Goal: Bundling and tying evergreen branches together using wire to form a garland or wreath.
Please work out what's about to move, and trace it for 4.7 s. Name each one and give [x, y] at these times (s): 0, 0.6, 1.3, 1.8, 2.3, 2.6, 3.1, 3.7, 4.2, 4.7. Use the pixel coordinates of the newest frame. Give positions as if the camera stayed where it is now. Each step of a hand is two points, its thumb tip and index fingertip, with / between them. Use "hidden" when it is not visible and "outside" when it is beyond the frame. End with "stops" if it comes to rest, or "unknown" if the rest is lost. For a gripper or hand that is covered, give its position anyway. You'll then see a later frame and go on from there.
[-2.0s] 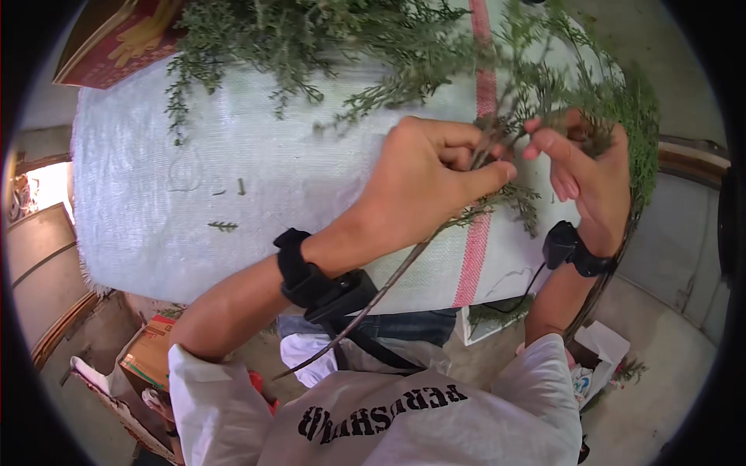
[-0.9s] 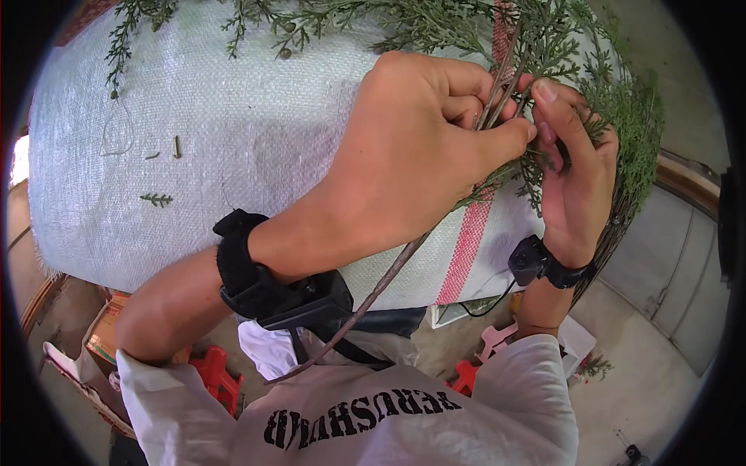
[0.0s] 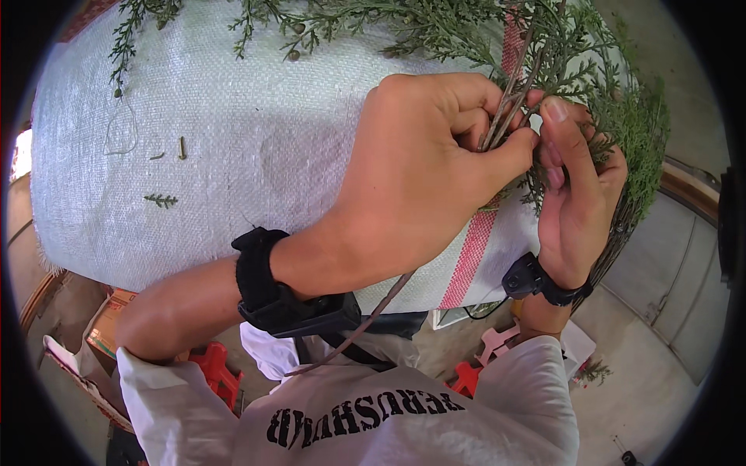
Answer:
long-stemmed evergreen branch: [499, 126] [504, 124] [485, 146] [495, 140] [501, 208] [495, 219] [516, 238] [502, 233] [503, 226] [500, 225]
handful of evergreen sprigs: [594, 142] [600, 143] [666, 129] hidden hidden [669, 272] [618, 270] [592, 255] [587, 247] [580, 250]
left hand: [517, 143]/[489, 155] [518, 147]/[501, 148] [519, 166]/[505, 165] [518, 172]/[504, 171] [507, 249]/[500, 238] [513, 255]/[497, 246] [518, 283]/[502, 272] [522, 281]/[504, 275] [515, 273]/[505, 266] [511, 272]/[498, 264]
right hand: [553, 113]/[539, 97] [551, 113]/[542, 98] [628, 93]/[621, 45] unknown

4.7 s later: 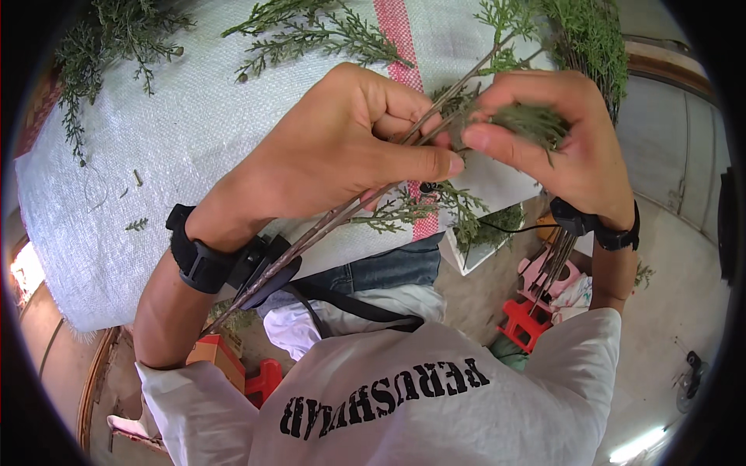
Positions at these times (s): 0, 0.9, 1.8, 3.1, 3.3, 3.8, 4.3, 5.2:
long-stemmed evergreen branch: [425, 128] [426, 133] [429, 144] [417, 146] [453, 158] [433, 116] [476, 81] [521, 126]
handful of evergreen sprigs: [530, 121] [546, 124] [541, 142] [624, 160] [409, 361] [234, 296] hidden hidden
left hand: [458, 171]/[444, 169] [459, 169]/[443, 171] [443, 185]/[430, 177] [437, 190]/[421, 177] [497, 170]/[483, 167] [510, 149]/[512, 145] [520, 84]/[504, 89] [525, 223]/[526, 51]
right hand: [481, 147]/[489, 127] [492, 137]/[494, 119] [477, 162]/[470, 142] [558, 198]/[581, 116] [417, 408]/[383, 358] [245, 301]/[243, 283] [271, 306]/[253, 297] [504, 151]/[500, 81]

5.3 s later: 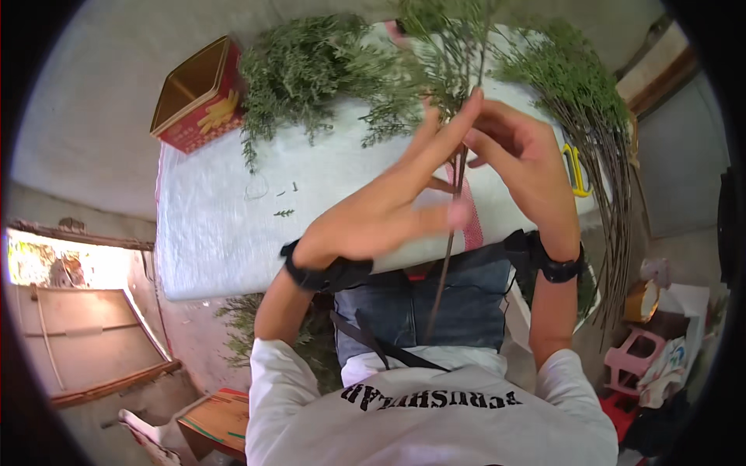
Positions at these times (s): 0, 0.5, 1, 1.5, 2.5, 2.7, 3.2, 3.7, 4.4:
long-stemmed evergreen branch: [463, 134] [487, 106] [510, 124] [529, 130] [541, 139] [539, 142] [471, 165] [324, 184] [291, 225]
left hand: [460, 197]/[465, 108] [211, 299]/[217, 285] [336, 261]/[294, 250] [321, 233]/[303, 216] [337, 268]/[339, 258] [344, 266]/[344, 261] [306, 354]/[315, 354] [313, 166]/[328, 143] [280, 216]/[301, 190]
right hand: [468, 133]/[458, 106] [501, 89]/[485, 75] [521, 110]/[505, 104] [528, 102]/[516, 100] [548, 114]/[534, 112] [548, 120]/[534, 115] [481, 143]/[465, 123] [349, 200]/[332, 187] [420, 124]/[421, 112]

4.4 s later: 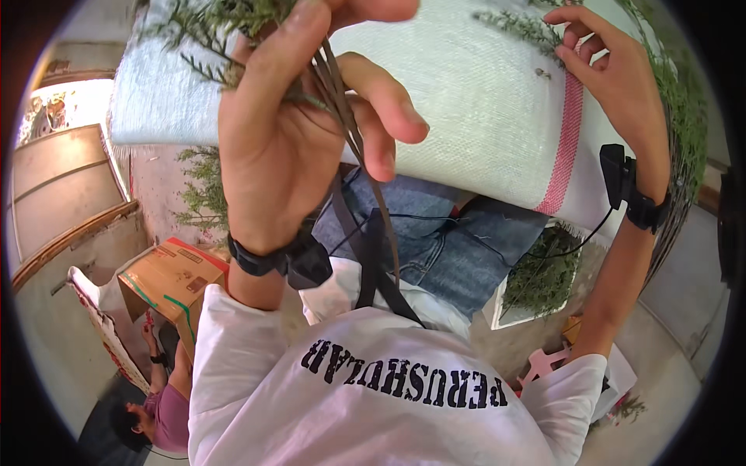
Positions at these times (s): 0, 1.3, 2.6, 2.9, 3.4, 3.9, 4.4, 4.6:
long-stemmed evergreen branch: [321, 64] [386, 13] [402, 10] [418, 11] [434, 12] [439, 19] [438, 17] [437, 14]
small evergreen sprig with berries: [522, 28] [459, 67] outside outside outside outside stops
left hand: [301, 37]/outside [380, 29]/[405, 40] [398, 23]/[420, 30] [427, 31]/[431, 36] [460, 34]/[451, 39] [467, 36]/[456, 43] [463, 41]/[457, 47] [459, 35]/[452, 44]
right hand: [561, 43]/[567, 31] [526, 88]/[507, 41] outside outside [509, 11]/[470, 7] [513, 16]/[481, 12] [501, 28]/[477, 24] [494, 26]/[467, 25]

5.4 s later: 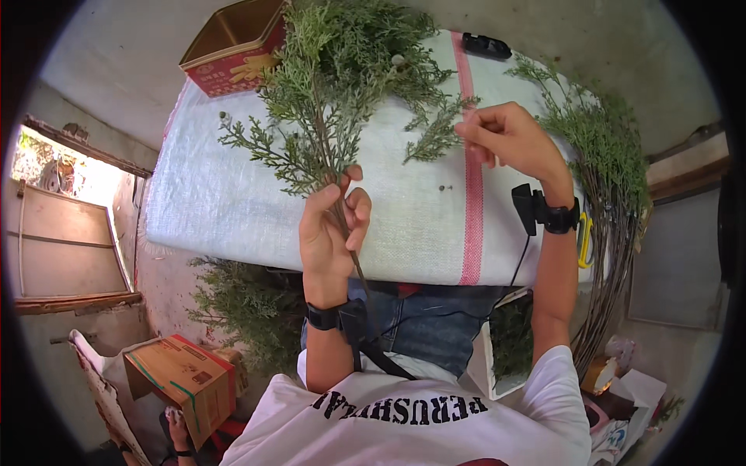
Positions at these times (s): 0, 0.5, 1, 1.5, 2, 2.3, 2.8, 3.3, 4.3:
long-stemmed evergreen branch: [329, 169] [315, 162] [318, 163] [366, 162] [385, 165] [387, 171] stops
small evergreen sprig with berries: [361, 111] [366, 133] [403, 169] [439, 144] [470, 177] [470, 176] [468, 179] [470, 185] [468, 237]
small evergreen sprig with berries: [437, 130] [446, 125] [501, 81] [431, 85] [437, 109] [421, 118] [430, 116] [458, 108] [412, 134]
left hand: [327, 175]/[348, 177] [313, 176]/[332, 171] [323, 177]/[338, 176] [363, 179]/[386, 167] [384, 183]/[409, 177] [389, 182]/[414, 176] [389, 184]/[411, 178] [392, 187]/[408, 180] [381, 196]/[408, 195]
right hand: [455, 137]/[457, 139] [438, 156]/[436, 141] [521, 98]/[501, 79] [449, 130]/[426, 116] [418, 143]/[405, 142] [419, 146]/[407, 143] [416, 155]/[409, 142] [414, 158]/[418, 149] [411, 165]/[390, 141]

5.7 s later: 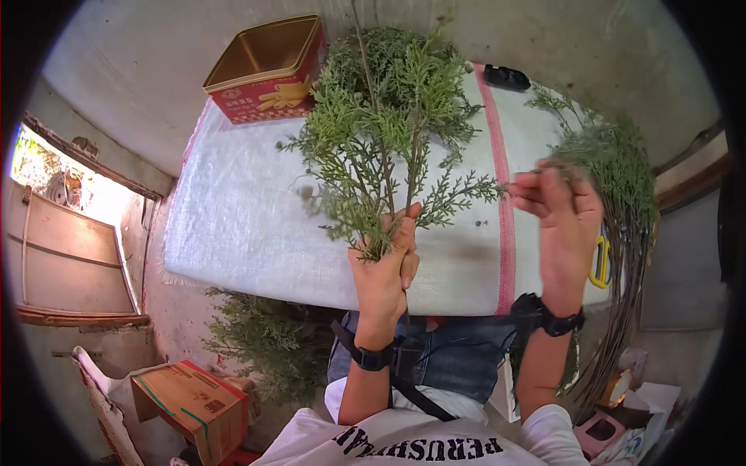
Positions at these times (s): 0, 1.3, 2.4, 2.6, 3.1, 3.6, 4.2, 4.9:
long-stemmed evergreen branch: [394, 198] [398, 207] [398, 213] [395, 214] [394, 218] [396, 218] [397, 218] [392, 211]
small evergreen sprig with berries: [457, 196] [455, 194] [450, 197] [450, 196] [449, 197] [449, 198] [451, 197] [442, 199]
small evergreen sprig with berries: [565, 172] [446, 130] [445, 142] [451, 138] [429, 170] [421, 174] [425, 168] [434, 149]
left hand: [408, 223]/[410, 217] [422, 215]/[425, 207] [422, 211]/[433, 209] [421, 210]/[433, 208] [421, 209]/[432, 205] [424, 213]/[430, 202] [424, 215]/[426, 203] [412, 211]/[422, 203]
right hand: [540, 175]/[530, 165] [440, 155]/[430, 151] [442, 164]/[429, 152] [419, 128]/[412, 126] [440, 153]/[427, 142] [470, 173]/[452, 155] [442, 160]/[429, 144] [435, 167]/[434, 159]

